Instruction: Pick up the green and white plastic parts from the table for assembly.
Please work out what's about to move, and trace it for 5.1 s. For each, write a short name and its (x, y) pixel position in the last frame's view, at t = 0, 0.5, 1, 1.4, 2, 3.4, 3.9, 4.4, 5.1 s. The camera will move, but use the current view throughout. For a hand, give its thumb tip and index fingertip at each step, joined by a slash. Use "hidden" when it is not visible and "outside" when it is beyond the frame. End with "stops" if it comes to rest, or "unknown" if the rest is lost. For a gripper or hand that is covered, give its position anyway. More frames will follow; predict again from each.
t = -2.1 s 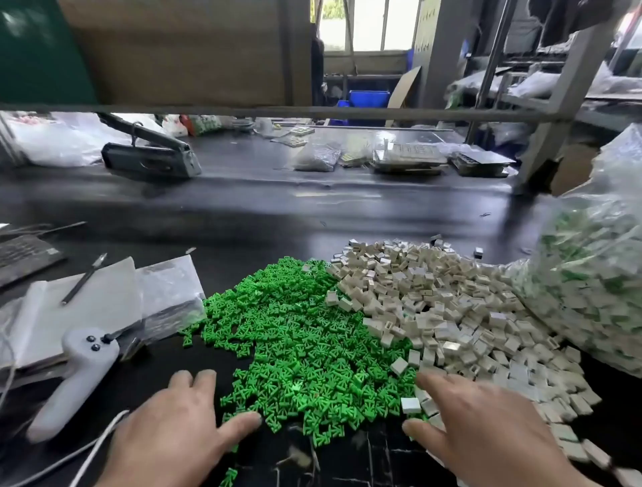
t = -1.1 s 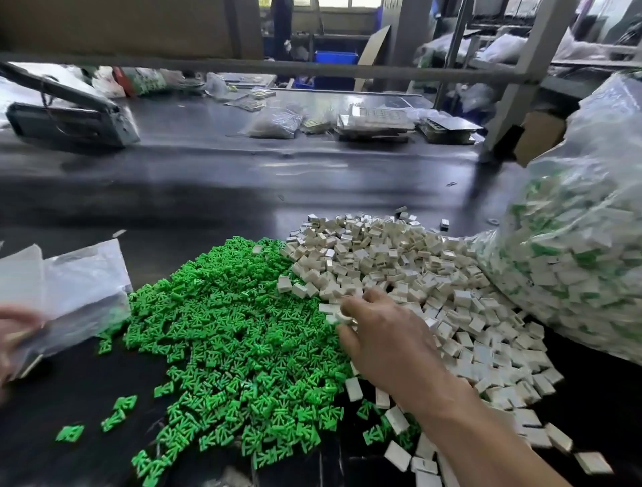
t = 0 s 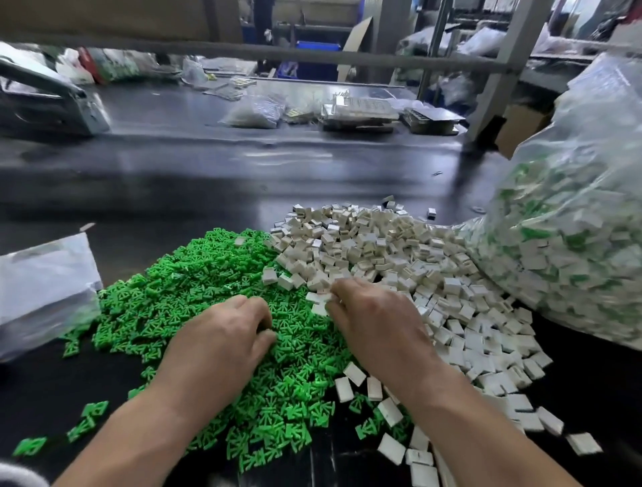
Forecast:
white plastic housing: hidden (311, 286) (317, 301) (314, 305) (313, 321) (305, 319) (303, 322) (300, 326) (380, 308)
green plastic clip: hidden hidden hidden (304, 304) hidden (302, 313) (298, 319) (294, 326) (373, 309)
left hand: (280, 324)/(273, 325) (293, 306)/(294, 285) (286, 303)/(286, 300) (294, 308)/(300, 316) (302, 321)/(303, 336) (293, 296)/(297, 322) unknown
right hand: (331, 293)/(328, 298) (314, 287)/(302, 277) (315, 310)/(308, 302) (313, 310)/(302, 324) (315, 329)/(313, 348) (308, 318)/(302, 341) (260, 376)/(250, 400) (294, 329)/(293, 349) (377, 298)/(363, 273)

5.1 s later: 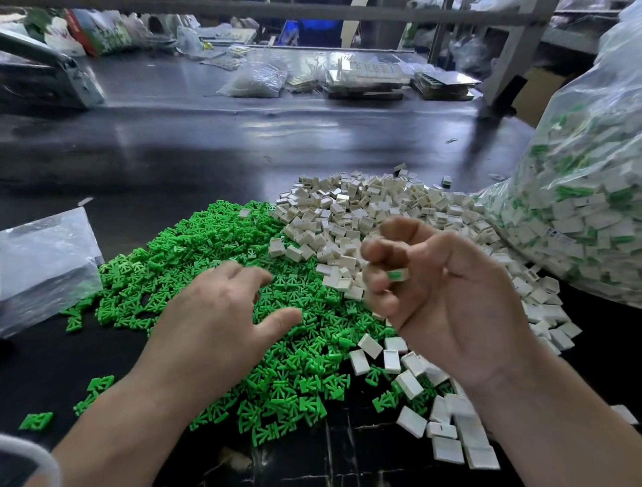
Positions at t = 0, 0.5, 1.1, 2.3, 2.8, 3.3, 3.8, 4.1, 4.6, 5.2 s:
white plastic housing: hidden hidden hidden (322, 269) (327, 284) (327, 283) (306, 305) (293, 320) (343, 296) (398, 270)
green plastic clip: hidden hidden hidden (312, 275) (321, 284) (322, 284) hidden hidden hidden hidden
left hand: (310, 306)/(281, 267) (300, 305)/(297, 297) (294, 288)/(307, 286) (320, 285)/(317, 266) (316, 280)/(321, 279) (314, 273)/(326, 275) (328, 269)/(343, 285) (251, 238)/(324, 267) (277, 244)/(346, 320) (314, 316)/(289, 276)
right hand: (400, 262)/(382, 237) (343, 292)/(346, 285) (334, 284)/(347, 285) (323, 278)/(316, 285) (327, 288)/(310, 286) (332, 282)/(327, 303) (326, 291)/(314, 315) (290, 319)/(301, 343) (265, 347)/(252, 355) (383, 245)/(393, 258)

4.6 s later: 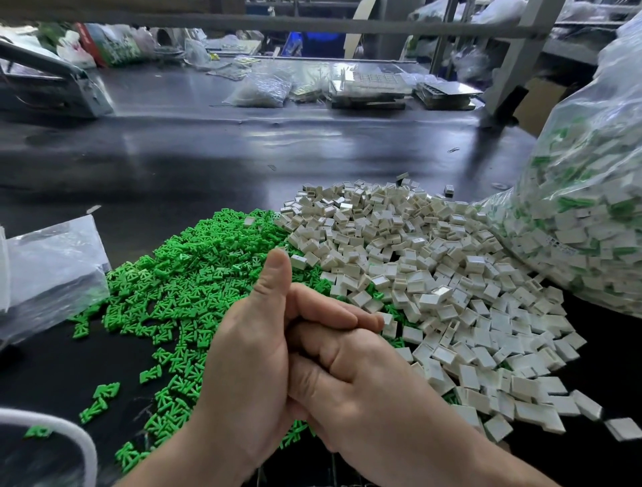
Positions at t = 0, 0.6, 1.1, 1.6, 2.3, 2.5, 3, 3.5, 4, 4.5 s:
white plastic housing: (347, 306) (402, 280) hidden hidden hidden hidden hidden hidden hidden hidden
white plastic housing: hidden hidden hidden (354, 292) (331, 288) (327, 295) (325, 300) (322, 306) (319, 312) (346, 305)
green plastic clip: hidden hidden hidden hidden (321, 289) (320, 295) (318, 300) (315, 306) (312, 312) (335, 299)
left hand: (283, 254)/(350, 330) (318, 325)/(294, 284) (307, 333)/(302, 325) (310, 294)/(317, 286) (320, 301)/(318, 288) (327, 294)/(318, 289) (325, 286)/(349, 294) (264, 247)/(348, 325) (296, 253)/(335, 277) (350, 315)/(343, 297)
right hand: (270, 355)/(257, 364) (387, 256)/(396, 268) (345, 295)/(346, 282) (351, 280)/(349, 297) (335, 289)/(335, 309) (334, 293)/(333, 318) (336, 298)/(329, 329) (271, 362)/(267, 374) (315, 305)/(324, 333) (341, 298)/(347, 316)

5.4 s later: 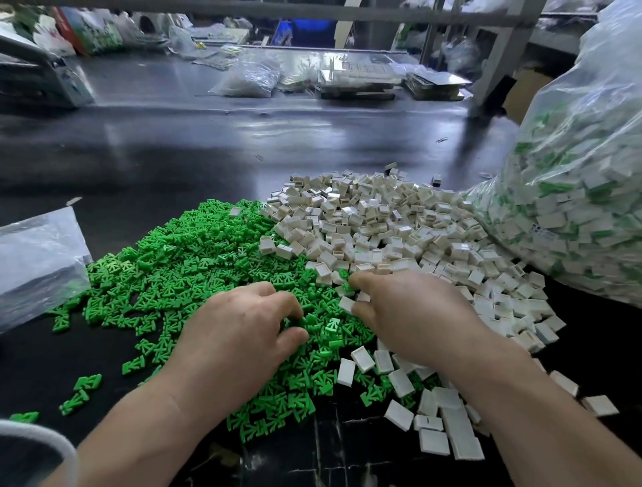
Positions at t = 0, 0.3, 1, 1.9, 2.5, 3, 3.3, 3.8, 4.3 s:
white plastic housing: hidden hidden hidden (331, 279) (329, 266) (316, 271) (311, 273) (313, 281) (317, 279)
left hand: (316, 324)/(305, 309) (322, 323)/(314, 313) (310, 292)/(315, 294) (299, 271)/(312, 271) (314, 282)/(305, 256) (296, 264)/(286, 264) (289, 270)/(294, 274) (301, 261)/(332, 260) (309, 268)/(337, 262)
right hand: (352, 293)/(350, 279) (347, 300)/(335, 288) (354, 279)/(351, 298) (330, 275)/(318, 289) (331, 268)/(323, 277) (320, 266)/(321, 297) (315, 271)/(314, 298) (320, 275)/(300, 291) (325, 268)/(301, 283)

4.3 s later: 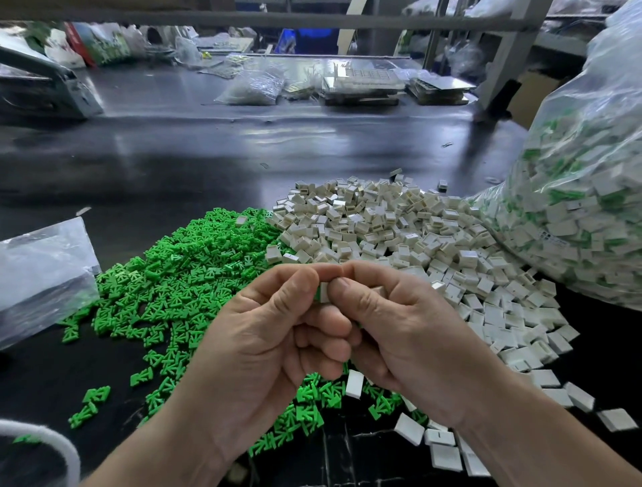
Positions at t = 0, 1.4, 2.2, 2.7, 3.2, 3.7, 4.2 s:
white plastic housing: (325, 292) (310, 301) (378, 300) (387, 295) hidden hidden hidden
green plastic clip: (318, 293) (301, 301) (387, 309) (393, 308) hidden hidden hidden
white plastic housing: (290, 261) (290, 261) (290, 261) (290, 261) (306, 273) (325, 297) (331, 308)
left hand: (317, 283)/(345, 274) (296, 261)/(321, 273) (305, 284)/(286, 228) (312, 302)/(311, 259) (300, 286)/(304, 277) (341, 318)/(335, 289) (327, 306)/(323, 282)
right hand: (333, 281)/(308, 295) (306, 292)/(310, 331) (345, 284)/(333, 268) (354, 272)/(339, 273) (340, 281)/(337, 281) (327, 288)/(315, 299) (324, 291)/(321, 307)

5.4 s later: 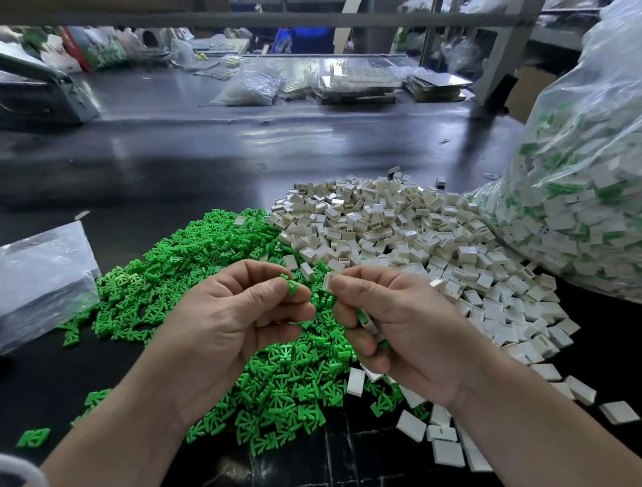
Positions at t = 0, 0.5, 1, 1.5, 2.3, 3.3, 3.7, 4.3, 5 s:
white plastic housing: (329, 282) (321, 289) (320, 295) hidden hidden hidden hidden hidden hidden
green plastic clip: (290, 285) (310, 288) (312, 294) hidden hidden hidden hidden hidden hidden
white plastic housing: (355, 382) (355, 382) (355, 382) (355, 382) hidden (359, 376) (365, 371) (336, 309) (382, 263)
left hand: (284, 289)/(291, 282) (316, 298)/(311, 285) (315, 292)/(331, 271) (316, 293)/(339, 284) (257, 246)/(336, 319) (367, 381)/(358, 368) (374, 361)/(356, 364) (345, 333)/(352, 301) (325, 338)/(317, 301)
right hand: (326, 283)/(331, 295) (323, 287)/(321, 305) (324, 292)/(321, 316) (323, 291)/(303, 302) (260, 343)/(256, 377) (356, 262)/(365, 267) (346, 272)/(348, 281) (338, 298)/(343, 312) (380, 258)/(364, 252)

